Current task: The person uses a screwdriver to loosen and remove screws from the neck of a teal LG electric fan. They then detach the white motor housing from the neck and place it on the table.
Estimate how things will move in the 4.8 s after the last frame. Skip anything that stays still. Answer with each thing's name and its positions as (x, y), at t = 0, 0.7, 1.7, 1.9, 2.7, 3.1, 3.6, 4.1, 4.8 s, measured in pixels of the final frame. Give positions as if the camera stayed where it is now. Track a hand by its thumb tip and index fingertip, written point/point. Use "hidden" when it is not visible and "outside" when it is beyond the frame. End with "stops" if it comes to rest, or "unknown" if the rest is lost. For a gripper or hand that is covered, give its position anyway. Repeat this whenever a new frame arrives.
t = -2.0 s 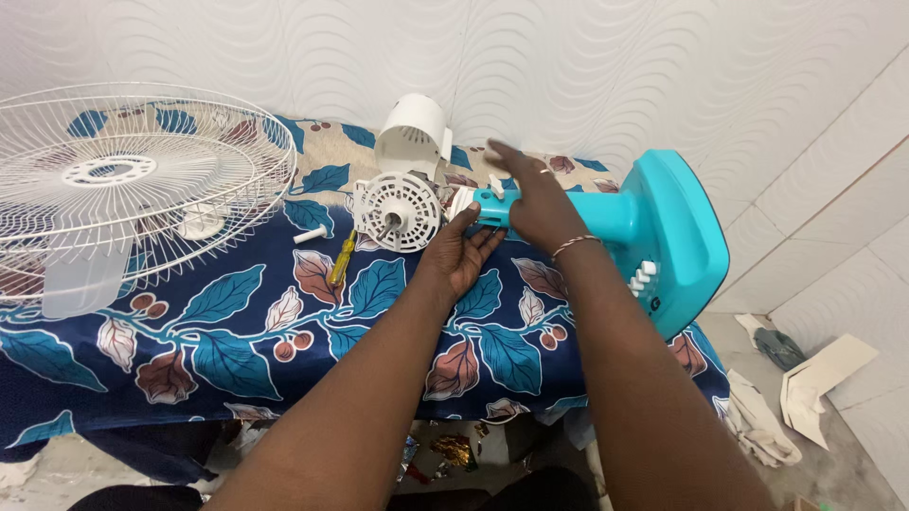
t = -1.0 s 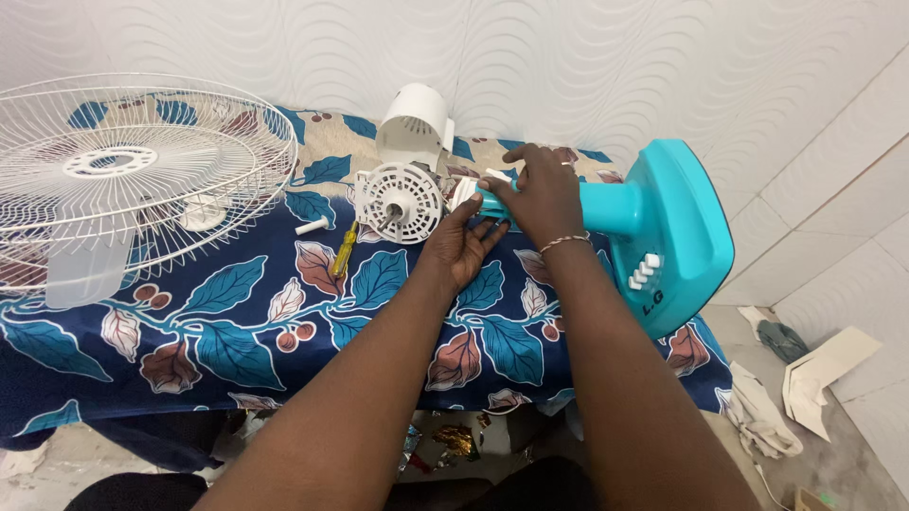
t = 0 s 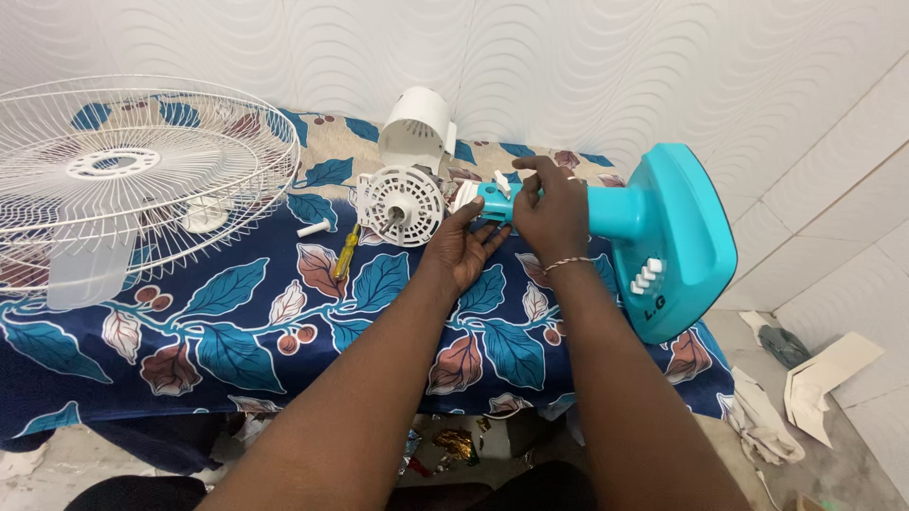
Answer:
right hand: (527, 191)/(516, 168) (489, 185)/(504, 161) (531, 195)/(521, 144) (529, 205)/(512, 143) (525, 199)/(510, 176) (540, 197)/(522, 145) (536, 192)/(519, 164) (526, 202)/(519, 165) (520, 211)/(526, 166)

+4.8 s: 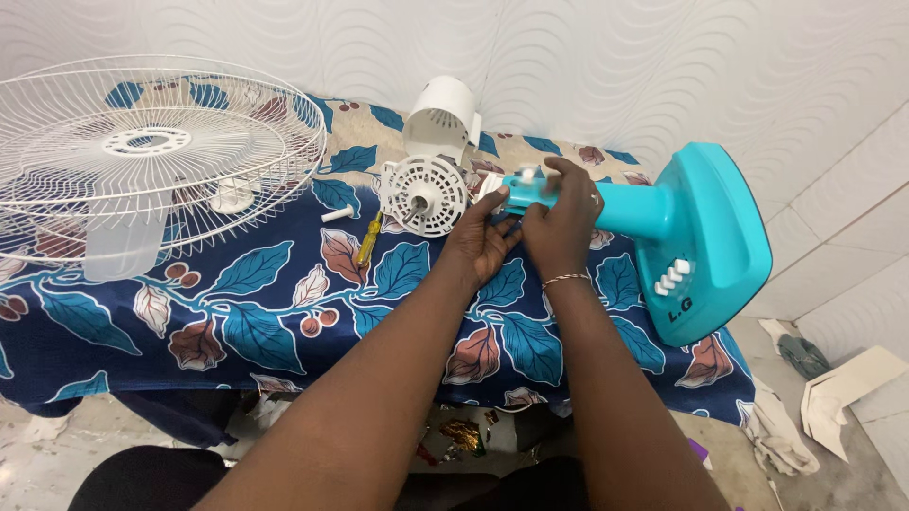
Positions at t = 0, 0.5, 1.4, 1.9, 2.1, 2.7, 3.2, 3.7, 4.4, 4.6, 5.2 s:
right hand: (541, 207)/(550, 162) (548, 200)/(558, 166) (546, 200)/(553, 168) (518, 177)/(514, 154) (514, 172)/(517, 159) (524, 187)/(511, 169) (522, 194)/(526, 165) (517, 150)/(540, 181) (511, 177)/(514, 157) (515, 174)/(525, 167) (533, 167)/(543, 185)

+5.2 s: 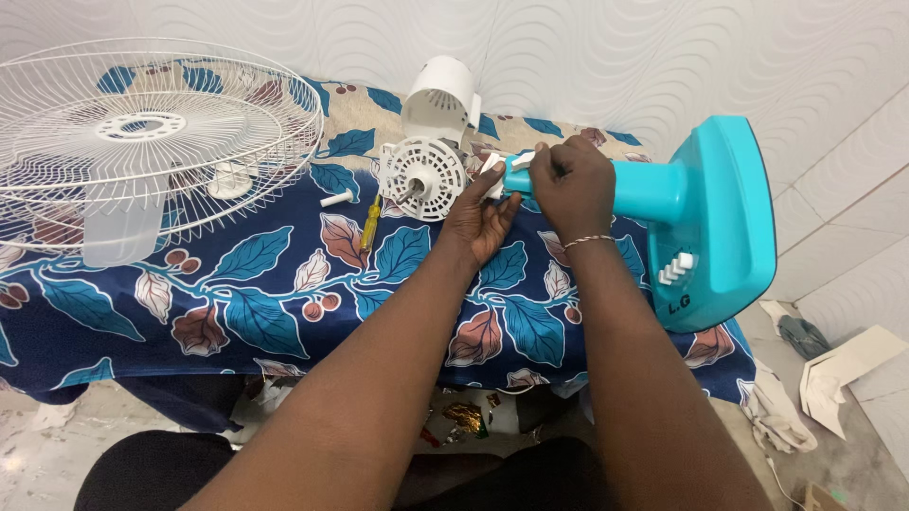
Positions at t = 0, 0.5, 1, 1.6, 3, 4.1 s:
left hand: (500, 169)/(504, 167) (481, 157)/(498, 159) (482, 163)/(503, 165) (503, 197)/(516, 213) (522, 180)/(534, 152) (543, 168)/(511, 149)
right hand: (537, 147)/(547, 166) (545, 200)/(557, 206) (564, 185)/(554, 194) (607, 185)/(595, 193) (597, 187)/(587, 196) (596, 184)/(584, 195)

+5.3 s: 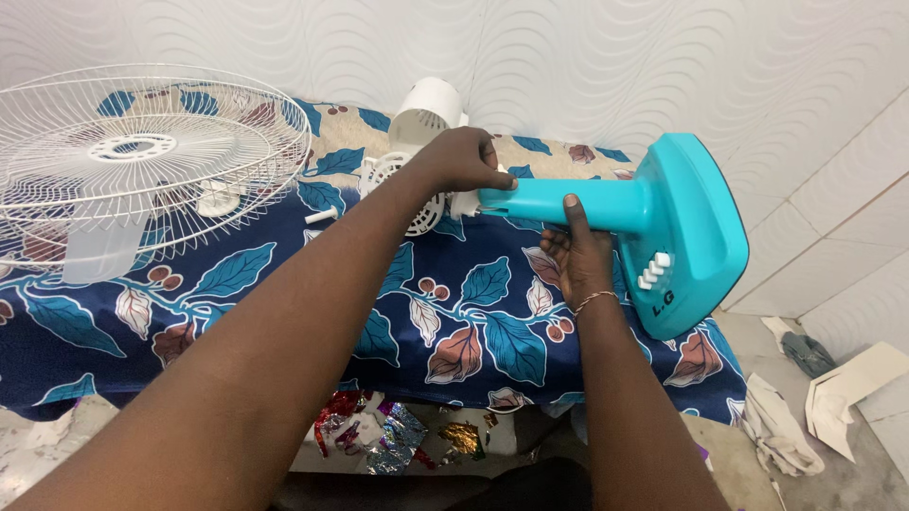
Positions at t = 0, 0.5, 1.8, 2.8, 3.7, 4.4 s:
left hand: (510, 189)/(487, 173) (494, 175)/(487, 158) stops
right hand: (572, 199)/(565, 210) (570, 200)/(566, 209) (572, 198)/(563, 211) (576, 198)/(563, 216) (577, 190)/(552, 242) (494, 161)/(487, 135)

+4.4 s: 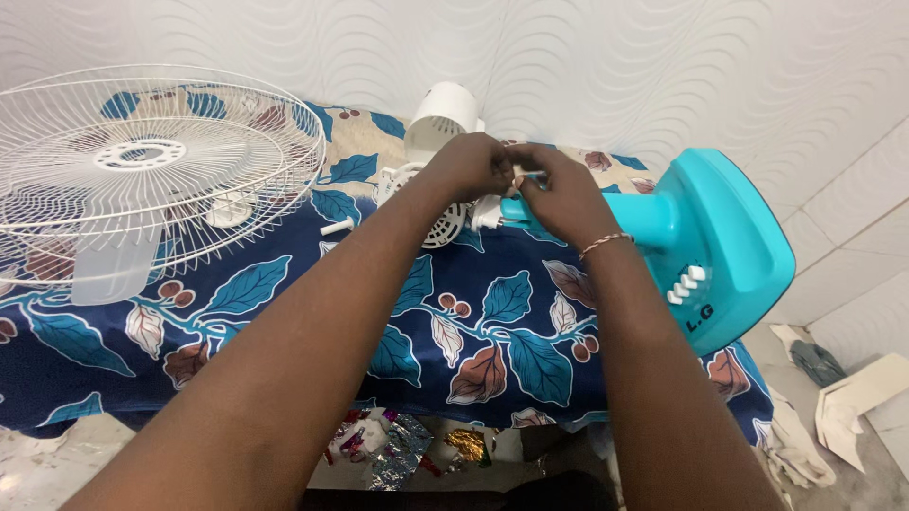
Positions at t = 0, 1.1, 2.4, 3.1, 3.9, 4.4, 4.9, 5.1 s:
teal LG fan stand: (692, 233) (680, 228) (678, 226) (674, 226) (662, 225) (651, 196) (637, 187) (637, 187)
left hand: (510, 192)/(505, 179) (516, 209)/(503, 193) (504, 182)/(508, 174) (492, 157)/(504, 147) (366, 173)/(378, 151) (397, 140)/(394, 110) (407, 147)/(402, 127) (411, 163)/(400, 126)
right hand: (518, 175)/(511, 148) (544, 176)/(530, 171) (530, 228)/(545, 176) (503, 234)/(501, 224) (496, 238)/(494, 233) (491, 229)/(488, 224) (439, 241)/(445, 200) (396, 237)/(392, 197)

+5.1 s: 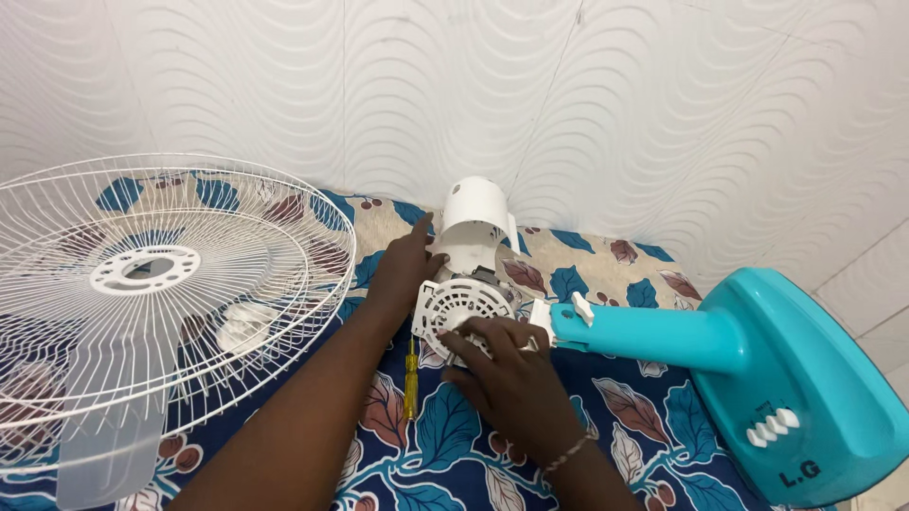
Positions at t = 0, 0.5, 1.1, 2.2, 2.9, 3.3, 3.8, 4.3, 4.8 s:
teal LG fan stand: (756, 358) (758, 353) (801, 377) (793, 358) (774, 348) (759, 339) (773, 338) (779, 342) (806, 347)
fan motor with white vented plate and shaft: (464, 315) (470, 310) (566, 266) (564, 235) (550, 238) (544, 245) (533, 258) (535, 265) (535, 270)
white plastic motor cover: (476, 223) (472, 231) (468, 266) (521, 310) (521, 310) (512, 316) (522, 316) (521, 318) (519, 328)
left hand: (445, 260)/(432, 219) (438, 239)/(432, 215) (449, 231)/(439, 226) (533, 339)/(504, 241) (537, 336)/(503, 242) (529, 341)/(506, 245) (545, 332)/(505, 233) (536, 333)/(502, 236) (535, 345)/(512, 241)
right hand: (449, 379)/(447, 334) (467, 337)/(461, 330) (622, 224)/(598, 237) (614, 174)/(587, 196) (595, 181)/(572, 205) (589, 188)/(567, 211) (557, 214)/(541, 232) (553, 233)/(543, 233) (586, 339)/(611, 238)

